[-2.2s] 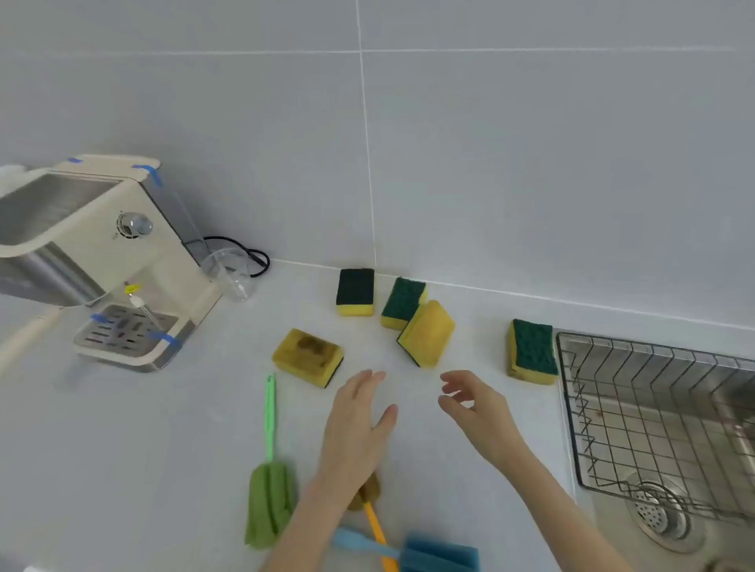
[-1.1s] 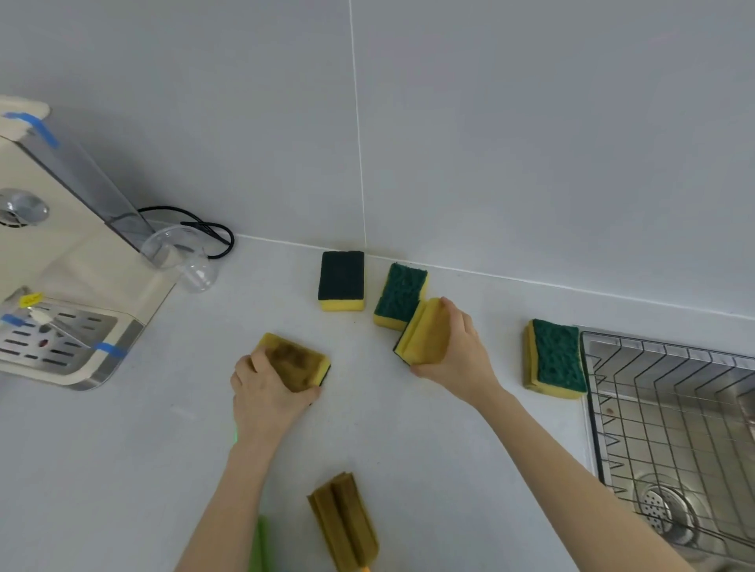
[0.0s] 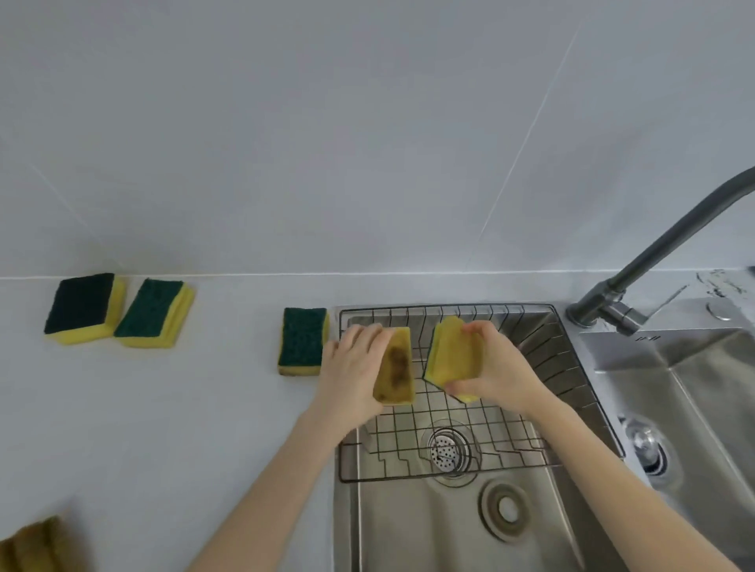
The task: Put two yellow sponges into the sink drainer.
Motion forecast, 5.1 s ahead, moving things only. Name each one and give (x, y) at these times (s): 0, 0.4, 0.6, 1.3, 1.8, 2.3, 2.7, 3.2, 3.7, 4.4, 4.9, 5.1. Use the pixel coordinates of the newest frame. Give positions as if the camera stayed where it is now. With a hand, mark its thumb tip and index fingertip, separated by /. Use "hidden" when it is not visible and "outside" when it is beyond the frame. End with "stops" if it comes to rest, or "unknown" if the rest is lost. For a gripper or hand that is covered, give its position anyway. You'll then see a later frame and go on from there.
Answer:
yellow sponge: (454, 357) (432, 352) (421, 360) (423, 356) (431, 361) stops
yellow sponge with green scouring pad: (155, 313) (155, 313) (155, 313) (155, 313) (155, 313) (155, 313) (158, 307) (172, 327) (193, 352) (179, 353) stops
bright yellow sponge with dark green pad: (85, 308) (85, 308) (85, 308) (85, 308) (85, 308) (85, 308) (85, 308) (85, 308) (85, 308) (90, 305) (110, 356) (103, 360)
left hand: (390, 400)/(392, 323) (393, 376)/(398, 322) (383, 381)/(391, 331) (398, 371)/(394, 318) (153, 360)/(147, 332) (70, 321)/(66, 291) (97, 331)/(95, 304) (146, 331)/(139, 286) (179, 368)/(184, 325) (108, 324)/(76, 296) (43, 366)/(54, 349) (32, 381)/(54, 362)
right hand: (443, 390)/(461, 329) (437, 382)/(429, 327) (423, 387)/(417, 335) (410, 381)/(411, 334) (247, 350)/(251, 320) (120, 327)/(138, 293) (128, 337)/(153, 317) (198, 308)/(180, 316) (184, 340)/(195, 315) (170, 367)/(180, 325) (170, 367)/(179, 336) (169, 367)/(179, 336)

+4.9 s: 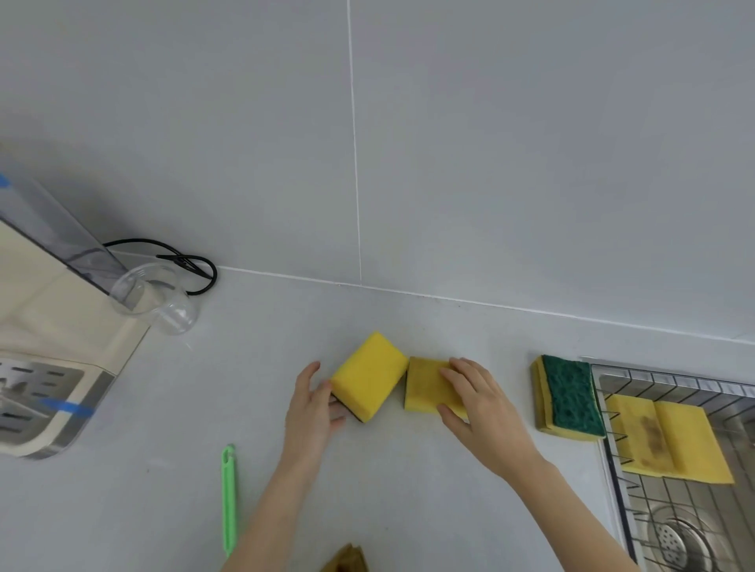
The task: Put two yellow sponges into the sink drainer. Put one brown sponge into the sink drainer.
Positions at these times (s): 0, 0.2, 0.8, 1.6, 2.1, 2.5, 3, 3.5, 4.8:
yellow sponge with green scouring pad: (435, 387) (434, 386) (435, 386) (591, 424) outside (726, 433) (715, 438) (712, 436) (720, 445)
bright yellow sponge with dark green pad: (369, 375) (365, 379) (377, 367) (510, 403) (705, 435) (663, 419) (653, 423) stops
brown sponge with green scouring pad: (569, 397) (569, 397) (569, 397) (569, 397) (569, 397) (569, 397) (569, 397) (569, 397) outside
left hand: (326, 379)/(325, 360) (319, 393)/(327, 374) (385, 391)/(372, 344) (550, 446)/(503, 382) outside/(700, 412) (710, 443)/(658, 398) (699, 444)/(649, 402) (693, 442)/(645, 399) (749, 421)/(750, 417)
right hand: (438, 404)/(441, 369) (438, 403)/(441, 369) (446, 410)/(433, 352) (568, 449)/(621, 402) outside (710, 440)/(753, 415) (715, 437)/(735, 421) (709, 439)/(733, 424) outside

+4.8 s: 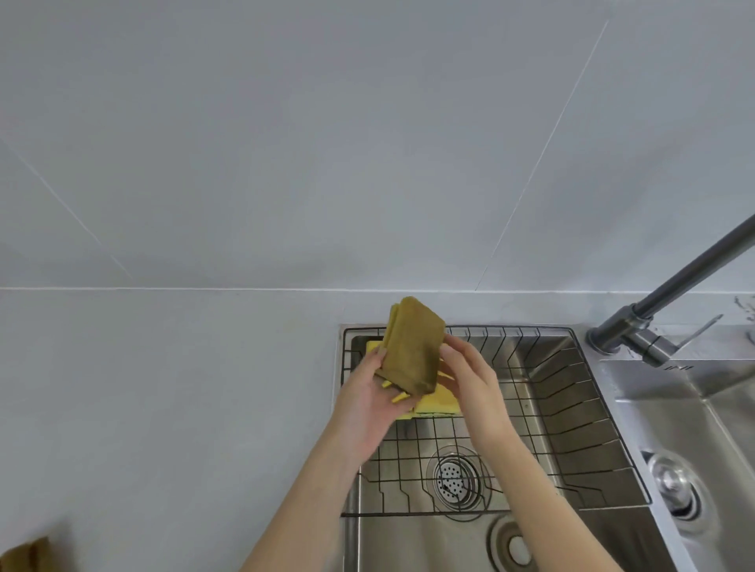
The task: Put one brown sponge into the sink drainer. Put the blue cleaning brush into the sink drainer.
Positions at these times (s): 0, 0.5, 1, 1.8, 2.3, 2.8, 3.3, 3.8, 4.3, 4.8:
brown sponge with green scouring pad: (412, 346) (495, 388) (492, 381) (471, 384) (477, 386) stops
blue cleaning brush: outside outside outside outside outside outside outside outside outside (464, 458)
left hand: (389, 349)/(405, 346) (477, 386)/(490, 384) (442, 385)/(426, 348) (437, 387)/(418, 350) (295, 482)/(287, 435) outside outside outside (236, 561)/(217, 501) (426, 463)/(414, 418)
right hand: (439, 350)/(434, 337) (513, 388)/(496, 383) (502, 369)/(504, 361) (482, 368)/(491, 367) (406, 436)/(402, 410) outside outside outside outside (556, 464)/(547, 448)

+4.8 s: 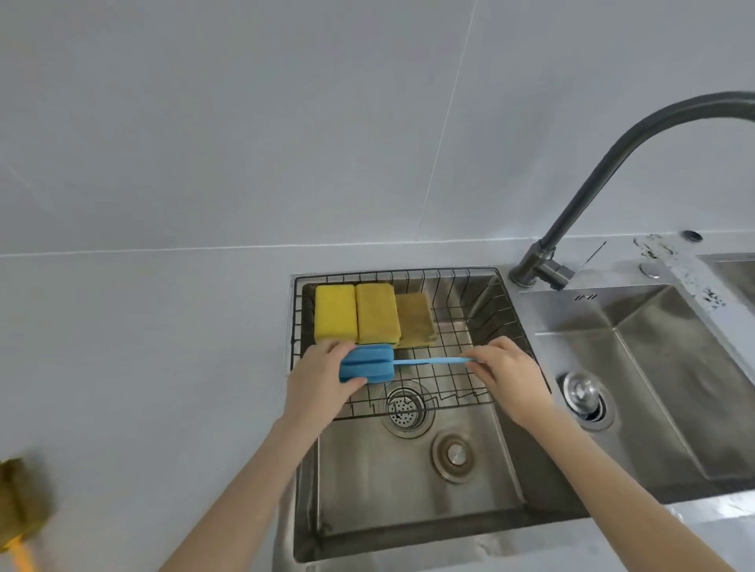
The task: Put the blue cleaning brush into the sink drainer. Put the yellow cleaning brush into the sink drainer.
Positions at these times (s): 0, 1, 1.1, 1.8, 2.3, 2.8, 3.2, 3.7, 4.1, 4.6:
blue cleaning brush: (394, 362) (382, 368) (383, 369) (350, 381) stops
yellow cleaning brush: (17, 525) (17, 525) (17, 525) (25, 531) (49, 526) (111, 476) (298, 371) (451, 344) (440, 362) (445, 370)
left hand: (365, 373)/(355, 339) (353, 371)/(347, 345) (353, 370)/(350, 345) (56, 512)/(80, 474) outside outside/(36, 465) (233, 363)/(240, 310) (381, 371)/(389, 350) (375, 367)/(384, 363) (392, 374)/(402, 363)
right hand: (469, 362)/(464, 352) (443, 362)/(435, 358) (439, 360)/(430, 353) (192, 462)/(171, 462) outside/(34, 568) (104, 536)/(105, 519) (243, 440)/(245, 431) (406, 367)/(411, 365) (473, 367)/(463, 319) (482, 359)/(466, 343)

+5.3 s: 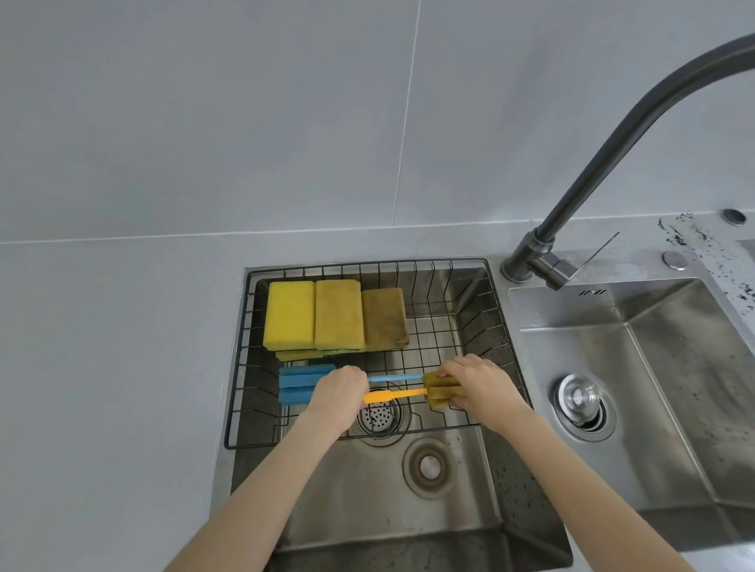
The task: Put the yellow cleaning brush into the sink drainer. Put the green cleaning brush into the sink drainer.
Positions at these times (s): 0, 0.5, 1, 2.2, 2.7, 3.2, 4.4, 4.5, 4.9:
green cleaning brush: outside outside outside (4, 475) (160, 457) (371, 374) (399, 369) (402, 369) (397, 371)
left hand: (363, 396)/(356, 390) (364, 392)/(368, 367) outside outside (12, 539)/outside (275, 434)/(282, 371) (342, 394)/(349, 386) (331, 398)/(331, 403) (321, 399)/(319, 390)
right hand: (449, 395)/(436, 369) (429, 384)/(411, 366) (225, 441)/(205, 435) outside (180, 496)/(138, 483) (337, 411)/(328, 407) (436, 382)/(415, 347) (435, 374)/(415, 341) (424, 369)/(410, 345)

